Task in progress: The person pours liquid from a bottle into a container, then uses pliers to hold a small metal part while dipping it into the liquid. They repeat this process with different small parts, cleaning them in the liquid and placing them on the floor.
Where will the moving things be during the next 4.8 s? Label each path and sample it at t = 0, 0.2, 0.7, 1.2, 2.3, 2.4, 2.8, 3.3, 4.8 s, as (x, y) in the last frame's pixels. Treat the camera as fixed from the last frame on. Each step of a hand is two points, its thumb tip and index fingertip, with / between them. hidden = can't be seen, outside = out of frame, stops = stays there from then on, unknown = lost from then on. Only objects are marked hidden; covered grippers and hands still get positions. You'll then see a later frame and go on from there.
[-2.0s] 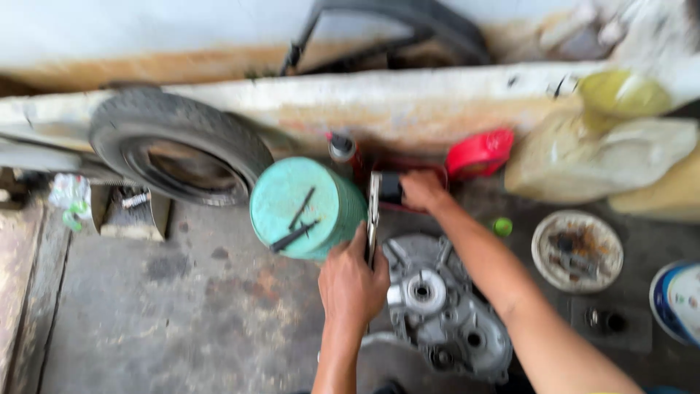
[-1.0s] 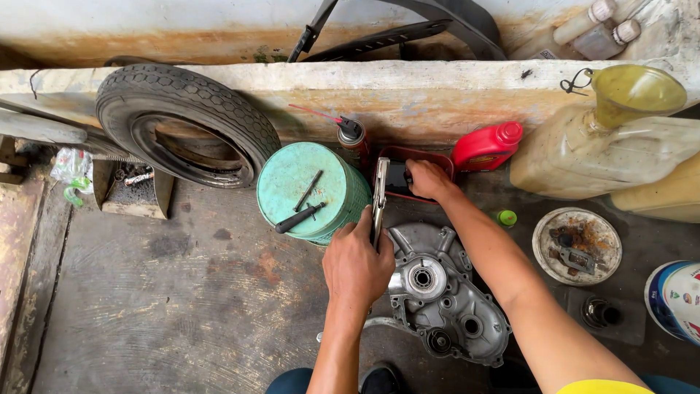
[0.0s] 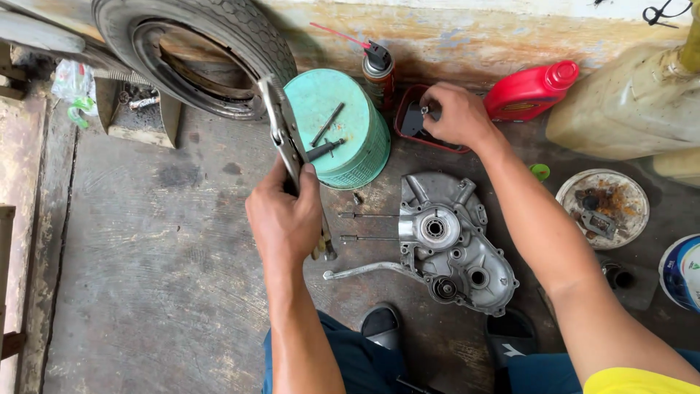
silver locking pliers: (291, 155) (287, 163) (293, 158) (321, 163) (217, 297) (209, 301) (277, 292) (264, 292) hidden
small dark metal part: (427, 109) (371, 125) (347, 134) (347, 134) (347, 134) (347, 134) (347, 134) hidden hidden
left hand: (308, 172)/(309, 170) (294, 171)/(293, 163) (306, 174)/(293, 155) (332, 179)/(320, 162) (244, 320)/(243, 315) (236, 320)/(226, 304) (292, 303)/(274, 302) (328, 251)/(305, 242) unknown
right hand: (423, 124)/(423, 107) (375, 132)/(367, 119) (422, 98)/(416, 85) (433, 125)/(434, 118) (469, 151)/(449, 138) (447, 192)/(423, 178) (354, 275)/(334, 265) (356, 309)/(337, 291) outside

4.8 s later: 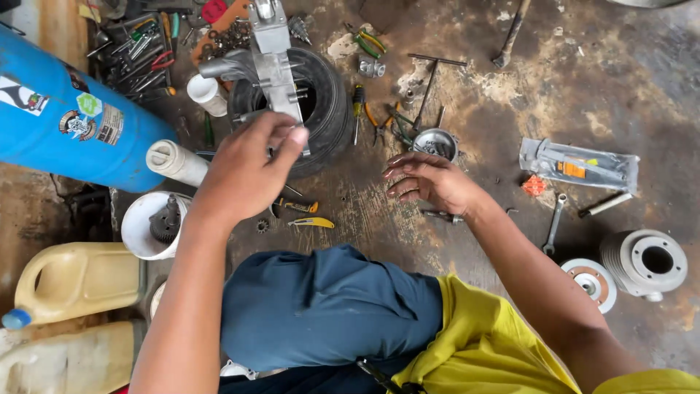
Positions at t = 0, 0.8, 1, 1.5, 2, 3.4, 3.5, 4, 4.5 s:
dark brown rag: (385, 11) (385, 11) (385, 11) (385, 11) outside (412, 20) (419, 21) (417, 27) (416, 10)
left hand: (295, 132)/(291, 125) (347, 62)/(344, 62) (365, 51)/(358, 53) (396, 23)/(391, 25) (396, 37)/(394, 36) outside/(415, 14) (420, 4)/(415, 29) outside/(422, 18) outside/(414, 11)
right hand: (408, 165)/(393, 160) (446, 81)/(434, 79) (454, 62)/(444, 62) (457, 17)/(452, 18) (451, 16)/(449, 16) (408, 73)/(408, 60) (415, 77)/(416, 70) (417, 55)/(407, 47) (404, 31)/outside

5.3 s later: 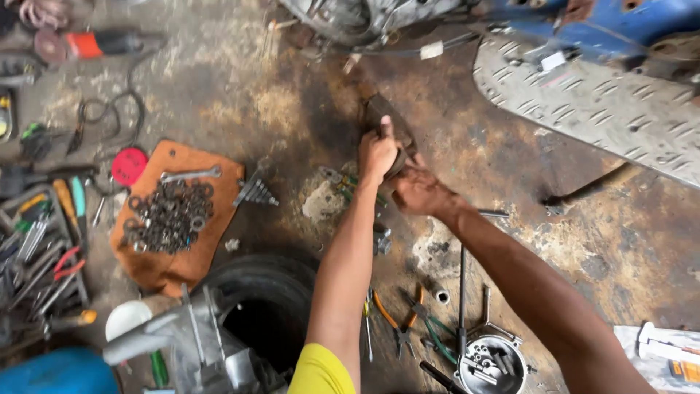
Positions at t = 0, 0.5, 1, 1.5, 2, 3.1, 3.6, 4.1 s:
dark brown rag: (392, 131) (379, 140) (364, 102) (369, 121) (369, 121) (369, 121) hidden hidden
left hand: (386, 121)/(398, 146) (344, 115)/(374, 122) (331, 101)/(348, 94) (368, 154)/(385, 151) (420, 186)/(437, 183) unknown
right hand: (398, 198)/(395, 183) (414, 161)/(418, 122) (428, 157)/(449, 125) (427, 171)/(440, 154) (468, 218)/(472, 208) unknown

